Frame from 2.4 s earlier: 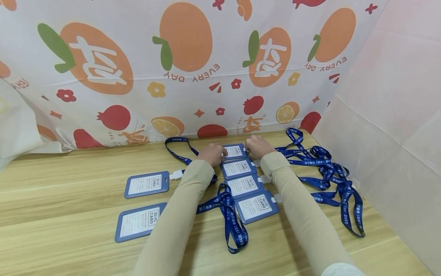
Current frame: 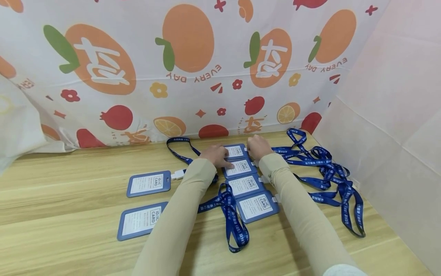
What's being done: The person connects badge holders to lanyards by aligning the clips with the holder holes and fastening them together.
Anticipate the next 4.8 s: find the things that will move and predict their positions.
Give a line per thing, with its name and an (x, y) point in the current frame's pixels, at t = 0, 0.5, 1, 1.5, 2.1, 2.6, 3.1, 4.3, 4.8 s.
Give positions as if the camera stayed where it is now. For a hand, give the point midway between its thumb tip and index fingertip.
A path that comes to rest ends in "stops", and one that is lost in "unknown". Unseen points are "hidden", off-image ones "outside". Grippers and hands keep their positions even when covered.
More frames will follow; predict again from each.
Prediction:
left hand: (220, 162) (220, 161) (214, 158) (214, 157) (212, 149) (191, 153) (138, 191) (112, 208) (111, 208)
right hand: (238, 150) (237, 150) (237, 150) (237, 151) (236, 146) (243, 145) (255, 162) (268, 168) (268, 166)

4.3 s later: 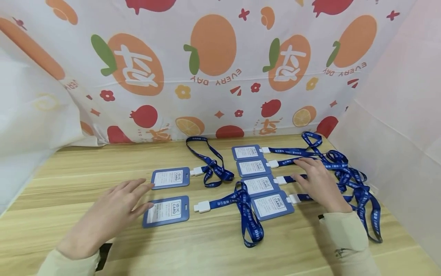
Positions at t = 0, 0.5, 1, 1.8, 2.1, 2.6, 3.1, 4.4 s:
blue lanyard with white clip: (244, 205) (244, 205) (244, 205) (244, 205) (244, 205) (242, 190) stops
left hand: (140, 197) (139, 197) (141, 200) (159, 208) (161, 212) (162, 216) (162, 218) (161, 221)
right hand: (284, 168) (284, 167) (278, 170) (222, 178) (204, 190) (190, 204) (185, 212) (187, 214)

